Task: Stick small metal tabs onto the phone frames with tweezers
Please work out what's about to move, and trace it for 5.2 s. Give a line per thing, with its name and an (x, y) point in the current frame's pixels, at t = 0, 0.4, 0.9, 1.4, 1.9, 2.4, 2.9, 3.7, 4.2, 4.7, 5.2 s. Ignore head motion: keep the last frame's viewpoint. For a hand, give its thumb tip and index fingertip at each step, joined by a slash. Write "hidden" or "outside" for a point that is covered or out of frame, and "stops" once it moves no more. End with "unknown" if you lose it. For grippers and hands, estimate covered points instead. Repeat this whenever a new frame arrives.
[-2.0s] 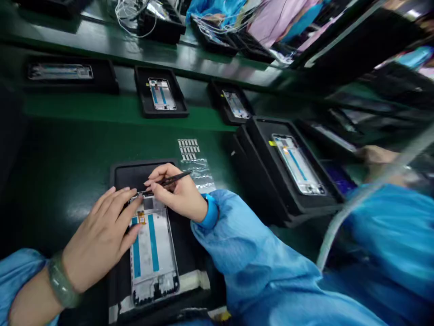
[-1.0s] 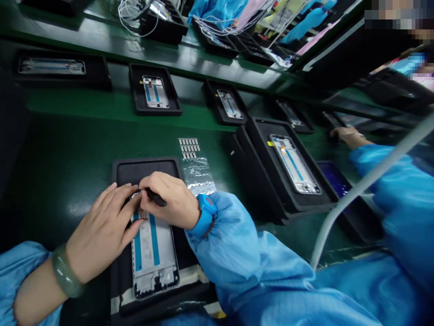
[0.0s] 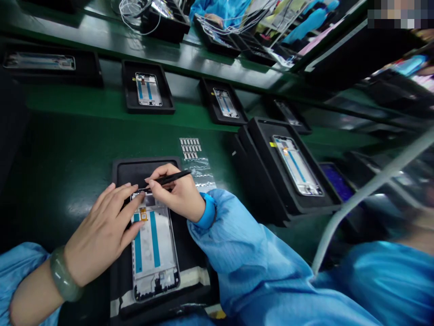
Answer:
black tweezers: (170, 178) (168, 178) (168, 177) (170, 177) (171, 177) (167, 181) (169, 184) (179, 179) (171, 186) (170, 192) (172, 193)
right hand: (151, 183)/(151, 180) (150, 182)/(150, 180) (151, 181)/(151, 181) (151, 182)/(151, 180) (153, 182)/(153, 181) (151, 185)/(150, 183) (153, 185)/(152, 185) (159, 181)/(160, 178) (153, 188)/(151, 183) (153, 192)/(150, 190) (152, 194)/(150, 190)

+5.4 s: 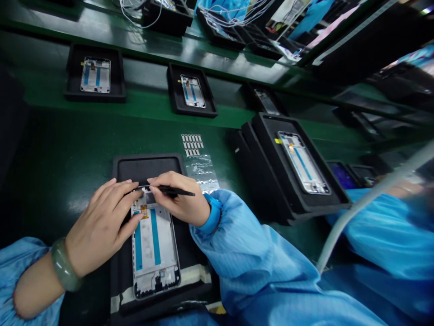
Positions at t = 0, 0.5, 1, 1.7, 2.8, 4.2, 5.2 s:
black tweezers: (172, 190) (170, 187) (170, 185) (168, 184) (172, 176) (167, 186) (167, 191)
left hand: (140, 215)/(144, 193) (140, 216)/(144, 194) (140, 216)/(144, 194) (140, 217)/(145, 195) (140, 214)/(144, 193) (138, 193)/(139, 187) (138, 191)/(139, 188)
right hand: (154, 189)/(151, 186) (152, 191)/(149, 184) (152, 188)/(150, 182) (151, 186)/(149, 181) (154, 179)/(154, 178) (149, 190)/(148, 185) (149, 191)/(148, 187)

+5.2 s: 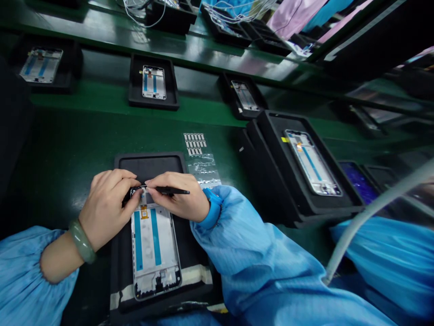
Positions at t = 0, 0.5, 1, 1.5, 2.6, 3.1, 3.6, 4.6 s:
black tweezers: (167, 190) (169, 180) (168, 179) (166, 178) (203, 108) hidden hidden hidden
silver phone frame with blue strips: (155, 240) (155, 240) (155, 240) (159, 237) (163, 226) stops
black foam tray with phone frame: (154, 82) (154, 82) (154, 82) (154, 82) (127, 71) (125, 76) (119, 97) (193, 158)
black foam tray with phone frame: (244, 96) (244, 96) (244, 96) (244, 96) (244, 96) (232, 75) (266, 95) (408, 179)
left hand: (138, 191)/(139, 187) (138, 189)/(138, 187) (140, 187)/(136, 188) (139, 198)/(138, 186) (114, 93)/(104, 89) unknown
right hand: (148, 190)/(148, 186) (151, 183)/(150, 180) (151, 181)/(150, 178) (151, 182)/(148, 179) (199, 116)/(194, 114) (231, 105)/(224, 113) unknown

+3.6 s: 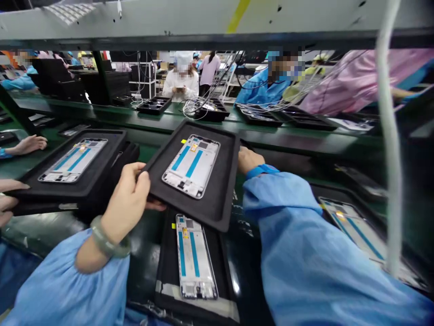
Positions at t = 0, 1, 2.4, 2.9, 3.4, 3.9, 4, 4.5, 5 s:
black tweezers: hidden hidden outside (209, 215) (209, 224) stops
silver phone frame with blue strips: (194, 255) (194, 255) (193, 261) (193, 272) (195, 267) stops
black foam tray with phone frame: (193, 168) (222, 203) (363, 227) stops
black foam tray with phone frame: (276, 172) (389, 246) hidden hidden hidden hidden hidden hidden hidden
left hand: (150, 170)/(148, 166) (188, 214)/(186, 207) (180, 241)/(181, 228) (178, 248)/(188, 231) stops

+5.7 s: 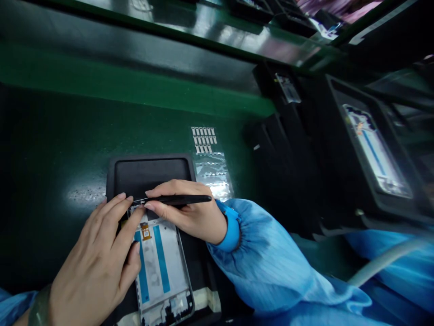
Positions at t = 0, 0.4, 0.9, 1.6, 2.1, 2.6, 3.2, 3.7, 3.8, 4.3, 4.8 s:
black tweezers: (176, 199) (181, 211) (181, 203) (176, 208) (149, 185) (179, 188) (175, 194) (170, 202) (168, 203) (161, 192) (164, 190)
left hand: (134, 241)/(145, 207) (134, 242)/(144, 210) (134, 242)/(145, 209) (134, 241)/(144, 209) (133, 240)/(142, 208) (134, 236)/(141, 204) (134, 237)/(142, 204) (133, 237)/(140, 205) (132, 237)/(140, 206) (133, 237)/(140, 208) (136, 201)/(134, 202)
right hand: (148, 206)/(148, 194) (152, 215)/(146, 211) (152, 212)/(151, 201) (148, 214)/(143, 206) (134, 201)/(129, 190) (154, 199)/(151, 189) (152, 200)/(146, 197) (149, 202)/(141, 201) (148, 202)/(140, 200) (145, 197)/(140, 196) (146, 197)/(142, 196)

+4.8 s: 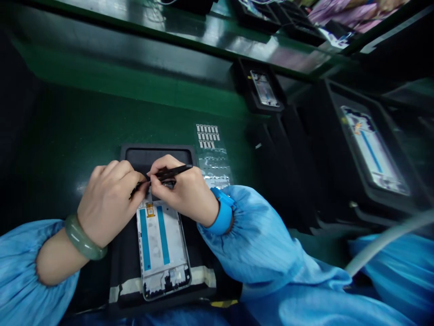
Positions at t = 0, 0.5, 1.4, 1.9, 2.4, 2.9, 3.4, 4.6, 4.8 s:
black tweezers: (170, 173) (180, 166) (200, 153) (187, 134) hidden hidden hidden (245, 135) (236, 134)
black foam tray with masking tape: (162, 225) (162, 225) (162, 225) (162, 204) (71, 17) stops
silver phone frame with blue strips: (162, 237) (162, 237) (162, 237) (160, 216) (64, 11) stops
black foam tray with phone frame: (262, 88) (262, 88) (262, 88) (262, 88) (256, 81) (251, 75) (204, 70) (142, 242) (142, 242)
left hand: (144, 183)/(142, 185) (145, 195)/(145, 180) (145, 200)/(149, 188) (125, 190)/(123, 171) (95, 168)/(94, 153) (131, 130)/(127, 124) unknown
right hand: (154, 177)/(150, 176) (156, 175)/(157, 171) (176, 151)/(172, 154) (188, 135)/(185, 130) unknown

